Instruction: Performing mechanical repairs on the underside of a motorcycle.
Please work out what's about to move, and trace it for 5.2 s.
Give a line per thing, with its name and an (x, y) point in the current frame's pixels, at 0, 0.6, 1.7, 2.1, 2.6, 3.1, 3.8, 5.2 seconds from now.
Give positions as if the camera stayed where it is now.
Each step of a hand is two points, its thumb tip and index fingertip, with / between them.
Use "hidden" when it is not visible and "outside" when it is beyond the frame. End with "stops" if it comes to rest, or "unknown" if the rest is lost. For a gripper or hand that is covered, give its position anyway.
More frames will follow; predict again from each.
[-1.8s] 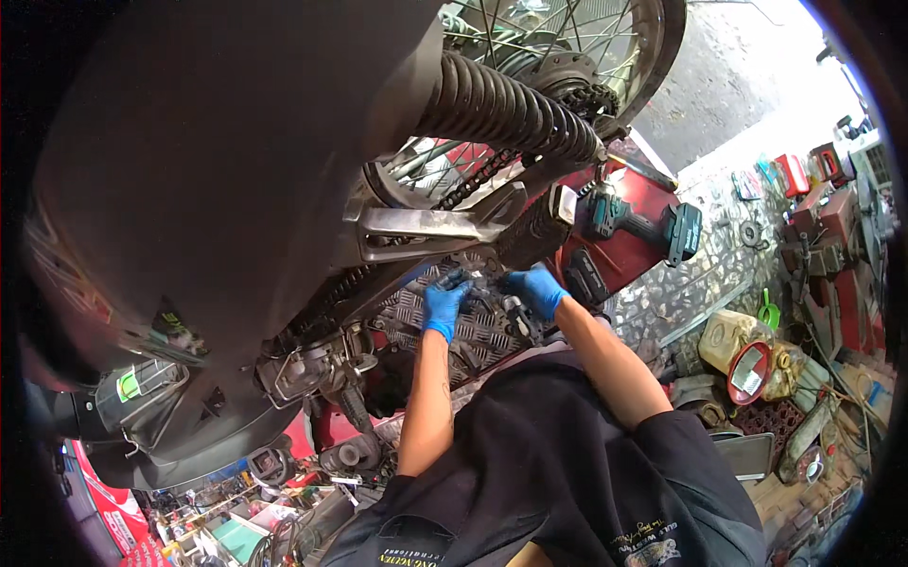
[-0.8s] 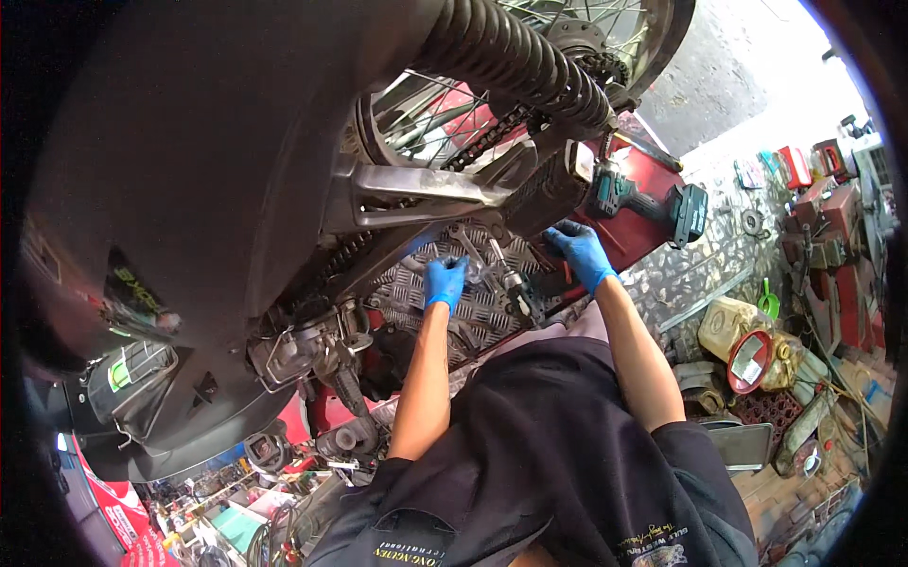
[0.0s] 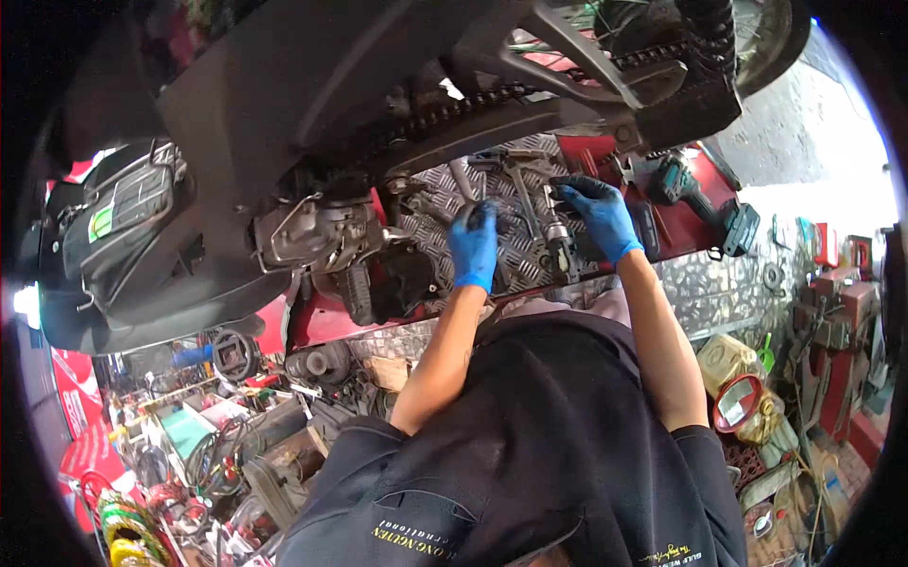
motorcycle drive chain: (475, 103) (475, 103) (475, 103) (475, 103) (475, 103) (475, 103) (547, 141) (539, 136)
left hand: (493, 209)/(488, 202) (444, 174)/(446, 180) (468, 172)/(469, 169) (466, 171)/(466, 164) (464, 173)/(458, 157) (472, 169)/(461, 141) (481, 152)/(469, 133) (485, 142)/(474, 127)
right hand: (566, 193)/(559, 184) (563, 236)/(553, 229) (495, 150)/(492, 144) (493, 146)/(492, 124) (570, 168)/(569, 165) (616, 142)/(619, 136) (526, 156)/(517, 153) (519, 139)/(513, 132)

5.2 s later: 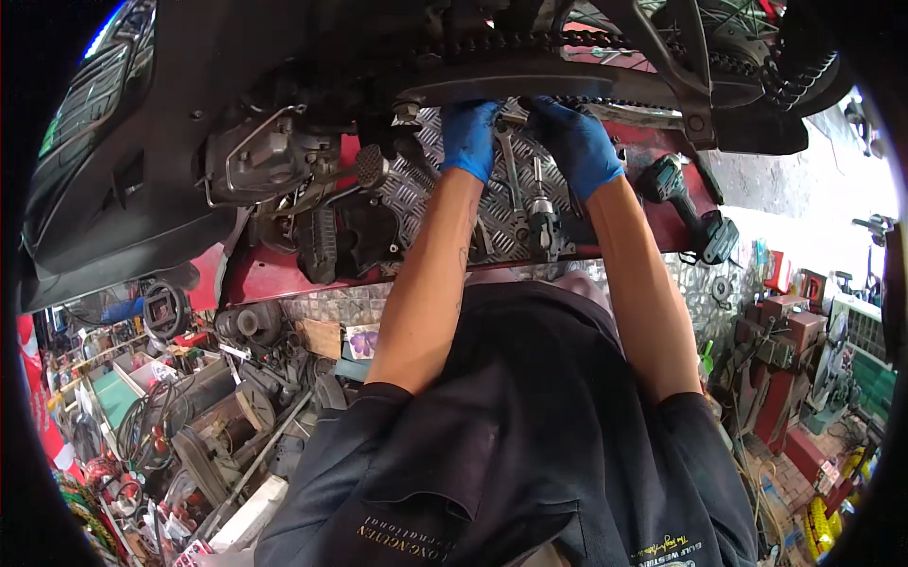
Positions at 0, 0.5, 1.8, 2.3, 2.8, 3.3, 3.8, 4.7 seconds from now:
left hand: (496, 96)/(487, 79) (501, 93)/(494, 79) (497, 108)/(500, 99) (495, 105)/(492, 82) (492, 116)/(488, 95) (487, 103)/(489, 83) (481, 107)/(490, 95) (644, 312)/(624, 295)
right hand: (538, 102)/(531, 94) (540, 99)/(530, 92) (556, 116)/(524, 105) (546, 151)/(538, 114) (512, 140)/(506, 103) (501, 167)/(511, 141) (525, 187)/(518, 151) (559, 161)/(558, 149)

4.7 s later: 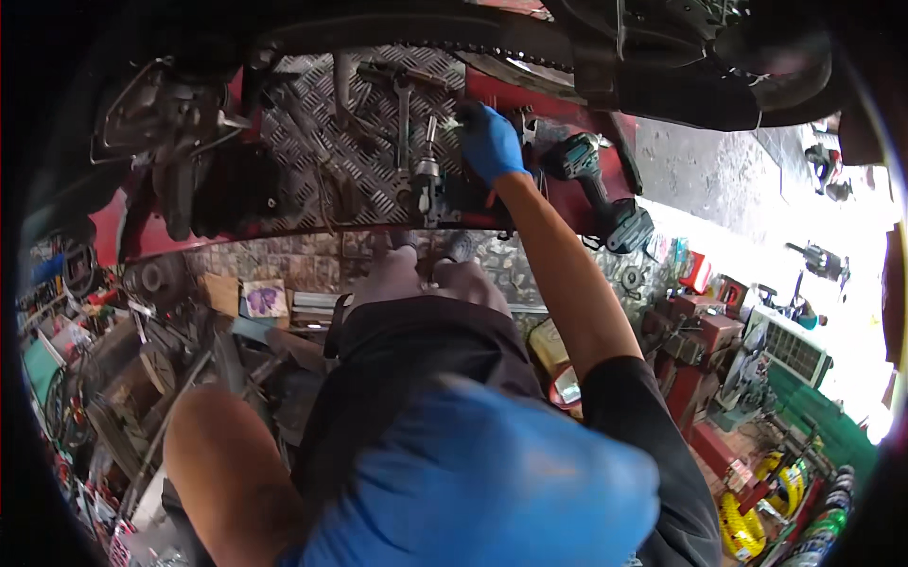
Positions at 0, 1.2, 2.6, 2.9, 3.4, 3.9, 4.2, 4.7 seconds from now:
motorcycle drive chain: (518, 57) (518, 57) (483, 65) (483, 62) (484, 60) (465, 53) (475, 50) (477, 51)
small metal chain master link: (453, 123) (421, 164) (407, 59) (414, 59) (408, 53) hidden hidden hidden
left hand: (500, 303)/(471, 281) (399, 180)/(403, 164) (392, 64)/(392, 50) (400, 59)/(397, 45) (399, 54)/(398, 44) (396, 68)/(387, 46) (399, 59)/(405, 38) (399, 60)/(407, 37)
right hand: (461, 127)/(463, 114) (441, 178)/(435, 161) (417, 71)/(419, 63) (422, 71)/(424, 63) (421, 62)/(422, 52) (443, 87)/(450, 74) (433, 70)/(439, 59) (427, 69)/(427, 59)

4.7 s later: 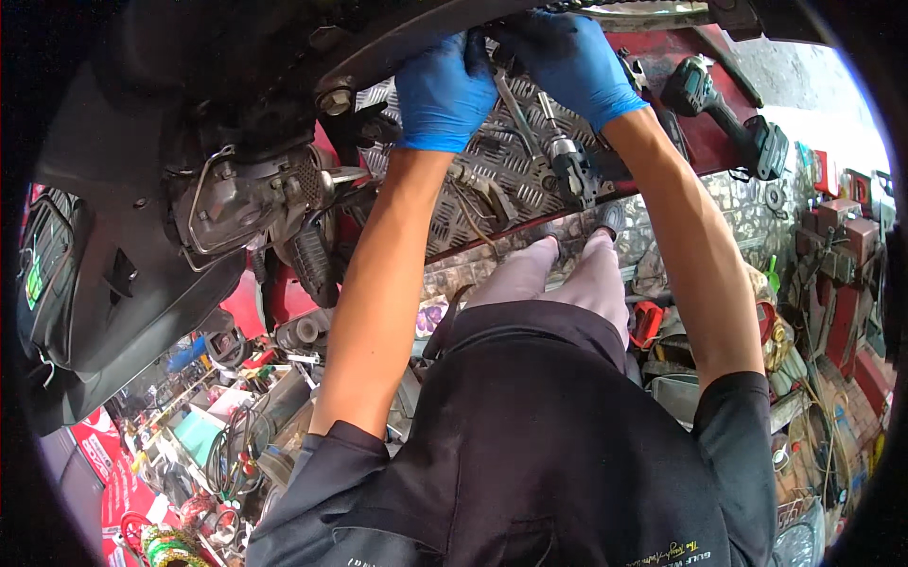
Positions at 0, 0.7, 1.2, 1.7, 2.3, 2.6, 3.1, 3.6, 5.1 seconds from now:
motorcycle drive chain: (539, 10) (546, 10) (548, 11) (538, 15) (522, 22) stops
left hand: (474, 48)/(467, 23) (461, 54)/(462, 22) (465, 56)/(465, 20) (461, 60)/(461, 31) (468, 56)/(465, 25) (495, 57)/(481, 38) (473, 65)/(463, 38) (479, 56)/(473, 28) (498, 47)/(483, 22)
right hand: (508, 45)/(502, 36) (512, 47)/(506, 41) (508, 42)/(498, 28) (538, 78)/(526, 64) (535, 56)/(525, 32) (553, 43)/(543, 32) (526, 42)/(516, 27) (532, 49)/(530, 37) (568, 61)/(557, 40)

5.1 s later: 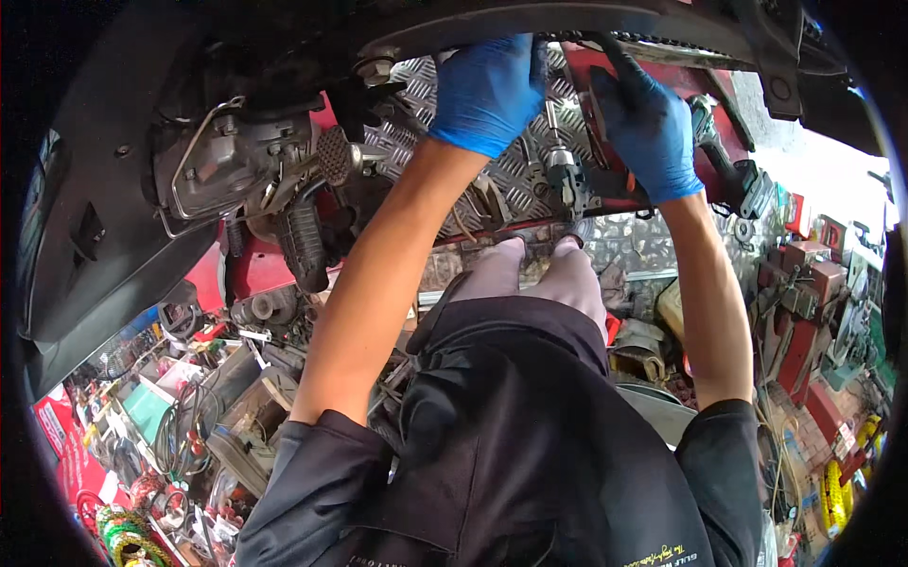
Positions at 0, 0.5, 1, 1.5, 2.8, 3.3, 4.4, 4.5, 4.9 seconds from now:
motorcycle drive chain: (570, 35) (582, 36) outside outside outside (553, 38) (538, 32) (532, 31) (545, 26)
left hand: (534, 54)/(525, 26) (532, 53)/(532, 24) (497, 166)/(504, 139) (561, 188)/(568, 175) (452, 74)/(466, 47) (439, 55)/(449, 36) (473, 87)/(477, 68) (481, 94)/(490, 77) (511, 47)/(499, 20)
right hand: (601, 83)/(595, 61) (580, 85)/(576, 74) (613, 149)/(604, 138) (587, 206)/(579, 179) (618, 104)/(608, 96) (551, 64)/(536, 43) (550, 49)/(535, 27) (550, 44)/(536, 22) (548, 37)/(526, 16)

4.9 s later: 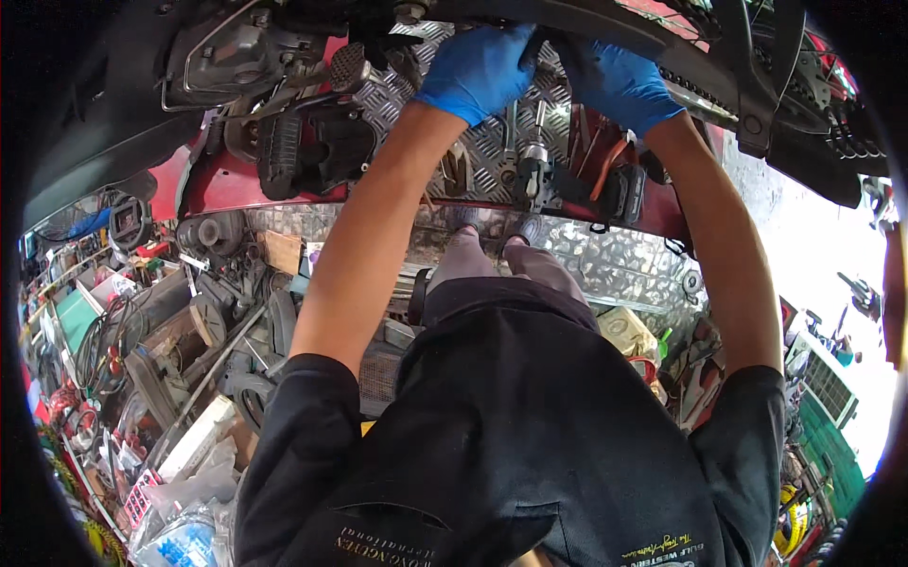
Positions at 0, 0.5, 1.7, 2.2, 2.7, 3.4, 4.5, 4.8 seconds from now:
orange-handled pliers: (614, 159) (614, 159) (614, 159) (614, 159) (614, 159) (614, 159) (622, 166) (531, 172)
motorcycle drive chain: (567, 33) (570, 37) (565, 36) (560, 37) (565, 34) (643, 68) stops
left hand: (530, 38)/(529, 13) (517, 49)/(520, 24) (517, 59)/(529, 27) (519, 63)/(539, 30) (521, 52)/(546, 9) (502, 67)/(507, 41) (556, 192)/(557, 190) (483, 196)/(478, 206)
right hand: (566, 41)/(554, 16) (599, 45)/(591, 21) (550, 52)/(539, 30) (558, 57)/(549, 36) (552, 60)/(544, 41) (635, 156)/(648, 163) (684, 173)/(670, 150) (529, 160)/(512, 153)

